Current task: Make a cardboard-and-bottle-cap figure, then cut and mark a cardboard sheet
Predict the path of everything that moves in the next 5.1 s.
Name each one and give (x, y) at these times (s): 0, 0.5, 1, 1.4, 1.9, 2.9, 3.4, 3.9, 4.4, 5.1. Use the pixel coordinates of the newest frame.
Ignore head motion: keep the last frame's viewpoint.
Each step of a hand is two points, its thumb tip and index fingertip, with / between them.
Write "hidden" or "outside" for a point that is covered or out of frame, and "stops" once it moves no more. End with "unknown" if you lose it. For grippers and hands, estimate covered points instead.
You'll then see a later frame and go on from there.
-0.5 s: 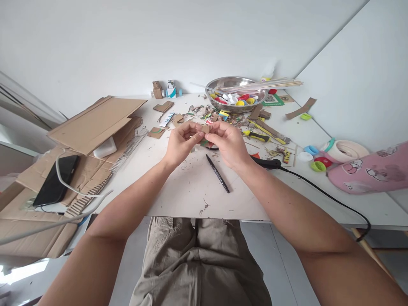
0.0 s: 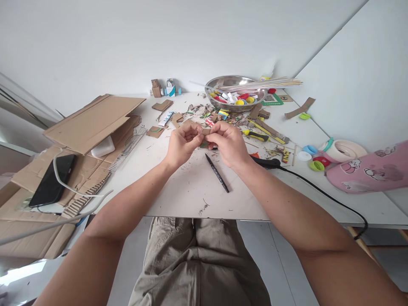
left hand: (209, 135)/(196, 135) (211, 134)/(198, 134) (211, 132)/(202, 135) (211, 134)/(205, 138) (212, 139)/(206, 140) (211, 128)/(200, 130) (213, 133)/(201, 133) (216, 135)/(209, 129) (215, 140)/(210, 131) (207, 131)/(205, 127)
right hand: (201, 137)/(211, 138) (200, 136)/(212, 135) (198, 131)/(208, 132) (202, 135)/(205, 131) (198, 141)/(199, 138) (196, 134)/(198, 130) (204, 133)/(211, 143) (211, 127)/(216, 141) (209, 127)/(211, 141) (195, 137)/(203, 130)

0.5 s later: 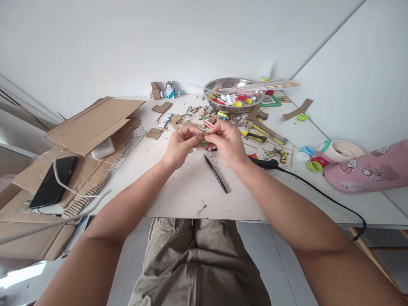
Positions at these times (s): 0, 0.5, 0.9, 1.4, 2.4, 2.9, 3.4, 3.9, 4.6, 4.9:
left hand: (209, 135)/(197, 135) (208, 133)/(200, 136) (208, 135)/(203, 139) (209, 140)/(204, 141) (209, 130)/(198, 132) (211, 134)/(199, 134) (213, 136)/(207, 130) (213, 141)/(208, 132) (205, 132)/(203, 128) (206, 129)/(201, 128)
right hand: (199, 137)/(211, 136) (196, 132)/(207, 133) (199, 136)/(203, 132) (195, 142)/(198, 139) (194, 135)/(197, 131) (202, 134)/(209, 144) (208, 128)/(214, 142) (207, 128)/(209, 142) (193, 138)/(201, 131) (192, 136)/(202, 130)

